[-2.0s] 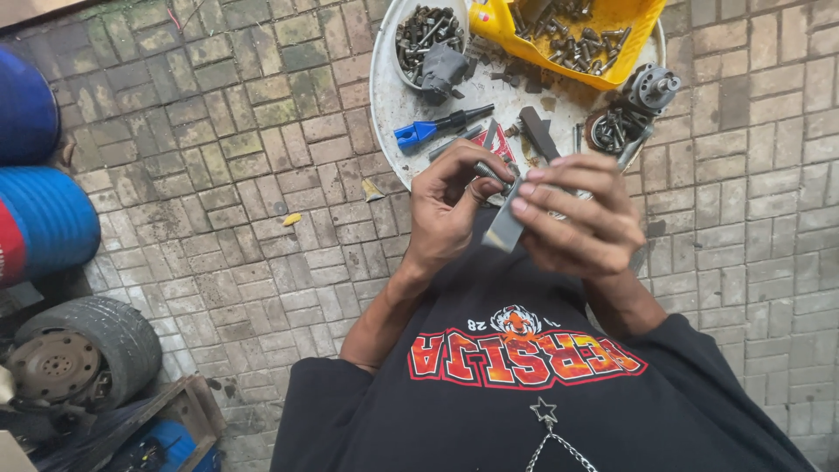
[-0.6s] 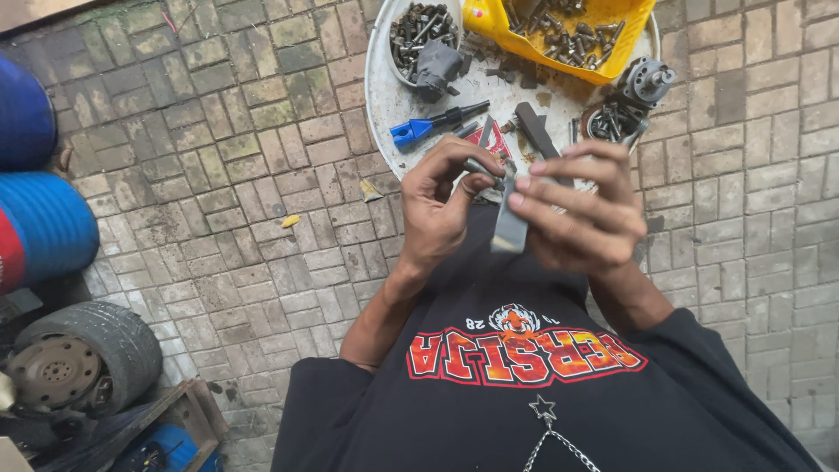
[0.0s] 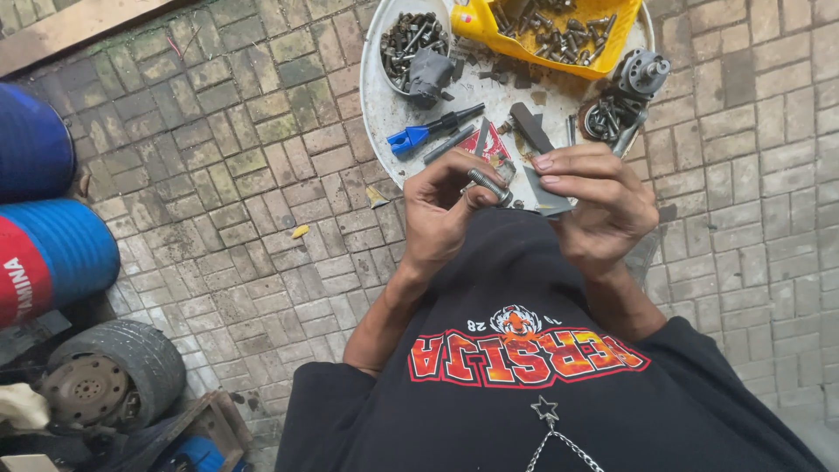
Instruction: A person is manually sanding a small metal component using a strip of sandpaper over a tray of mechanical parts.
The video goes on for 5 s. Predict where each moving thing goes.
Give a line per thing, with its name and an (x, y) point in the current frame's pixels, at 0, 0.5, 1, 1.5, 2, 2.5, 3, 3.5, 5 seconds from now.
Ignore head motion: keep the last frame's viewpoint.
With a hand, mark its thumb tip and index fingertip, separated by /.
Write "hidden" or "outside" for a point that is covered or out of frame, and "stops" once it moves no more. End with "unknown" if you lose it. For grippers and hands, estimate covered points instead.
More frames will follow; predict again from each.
folded gray sandpaper strip: (547, 191) (508, 229) (516, 201) (518, 203) (510, 206) (512, 204) (511, 210) (518, 220) (503, 225)
right hand: (529, 193)/(544, 182) (514, 217)/(497, 216) (528, 184)/(505, 189) (526, 189)/(510, 195) (518, 194)/(504, 199) (517, 190)/(505, 197) (515, 198)/(504, 206) (522, 202)/(511, 213) (516, 211)/(498, 220)

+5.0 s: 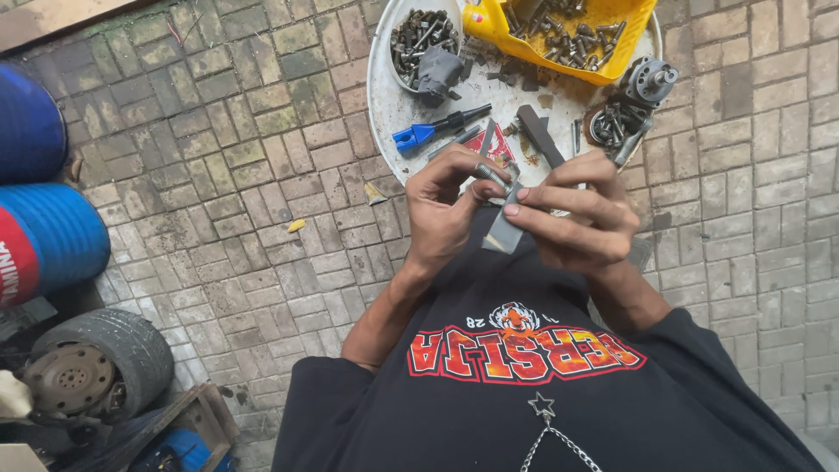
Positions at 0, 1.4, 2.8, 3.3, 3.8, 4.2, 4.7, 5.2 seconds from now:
folded gray sandpaper strip: (507, 223) (504, 233) (519, 197) (516, 200) (519, 197) (517, 207) (510, 210) (514, 214)
right hand: (521, 209)/(503, 218) (513, 222)/(498, 228) (527, 181)/(512, 189) (522, 188)/(509, 198) (525, 184)/(512, 194) (522, 195)/(512, 205) (514, 197)/(506, 208) (521, 201)/(510, 209)

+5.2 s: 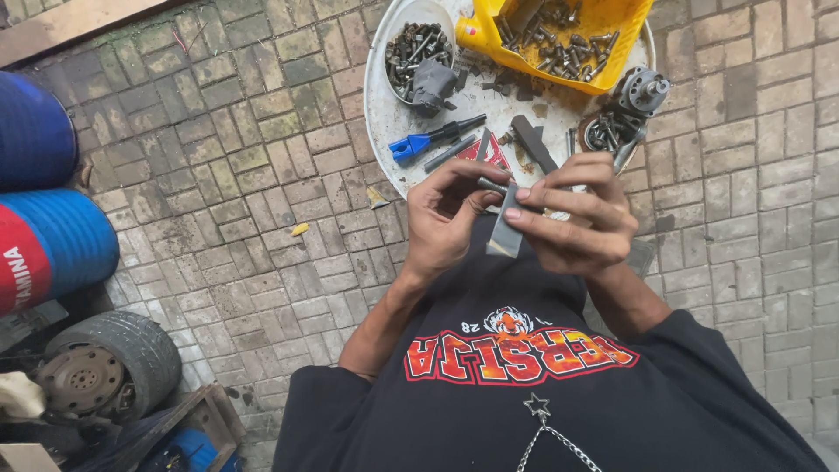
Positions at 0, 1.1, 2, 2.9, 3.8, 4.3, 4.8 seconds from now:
silver metal bolt: (494, 186) (486, 185) (494, 192) (481, 193) (488, 189) (484, 172) (498, 157)
folded gray sandpaper strip: (507, 223) (497, 196) (509, 191) (491, 203) (494, 211) (485, 189) (507, 161)
left hand: (501, 190)/(503, 174) (492, 200)/(485, 184) (490, 202)/(482, 186) (478, 206)/(479, 200) (484, 205)/(481, 195) (472, 186)/(474, 180) (485, 169)/(487, 165)
right hand: (513, 210)/(503, 218) (492, 205)/(496, 183) (505, 225)/(504, 177) (475, 232)/(483, 199) (478, 236)/(485, 210) (464, 215)/(475, 185) (477, 188)/(502, 155)

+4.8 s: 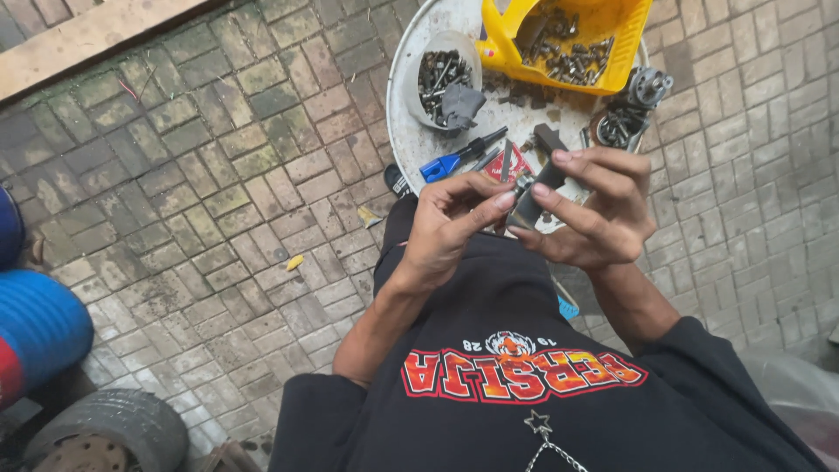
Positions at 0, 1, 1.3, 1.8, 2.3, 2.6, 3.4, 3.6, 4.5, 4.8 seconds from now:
silver metal bolt: (520, 186) (536, 186) (530, 181) (530, 183) (535, 179) (539, 181) (537, 184) (538, 175) stops
folded gray sandpaper strip: (536, 195) (560, 196) (542, 204) (536, 212) (539, 208) (541, 210) (550, 206) (541, 207) stops
left hand: (510, 202)/(509, 194) (521, 197)/(523, 193) (518, 194)/(522, 188) (523, 196)/(528, 185) (526, 193)/(537, 192) (529, 196)/(537, 197) (525, 199)/(538, 193) (524, 197)/(538, 192) (526, 185)/(543, 192) (529, 192)/(543, 190)
right hand: (508, 226)/(530, 190) (524, 227)/(550, 190) (510, 231)/(528, 201) (505, 242)/(521, 215) (510, 233)/(529, 207) (511, 234)/(529, 208) (518, 235)/(538, 205) (514, 234)/(531, 206) stops

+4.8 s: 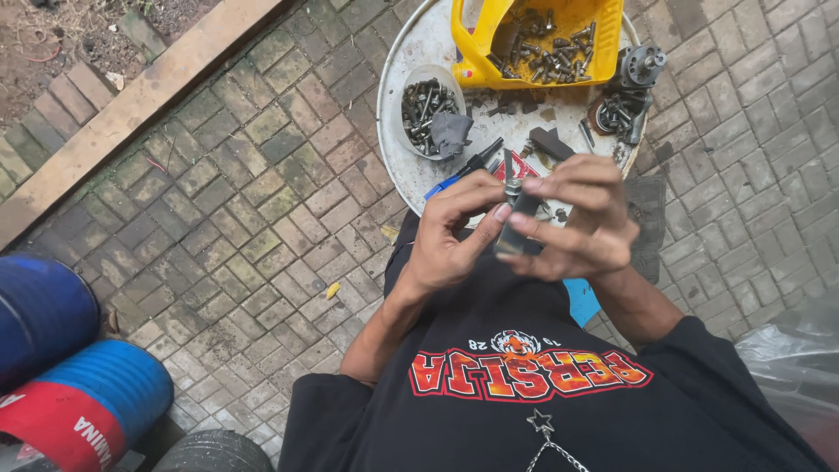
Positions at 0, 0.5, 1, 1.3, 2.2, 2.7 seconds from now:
silver metal bolt: (513, 190) (509, 194) (503, 196) (503, 213) stops
folded gray sandpaper strip: (518, 222) (517, 224) (529, 219) (534, 239) (548, 244) (546, 240)
left hand: (505, 207)/(521, 202) (509, 202)/(521, 190) (504, 197)/(515, 186) (489, 198)/(511, 194) (496, 203)/(509, 196) (491, 205)/(506, 199)
right hand: (495, 249)/(507, 223) (497, 253)/(508, 225) (504, 232)/(521, 206) (516, 239)/(520, 221) (532, 243)/(527, 225) (527, 233)/(524, 219)

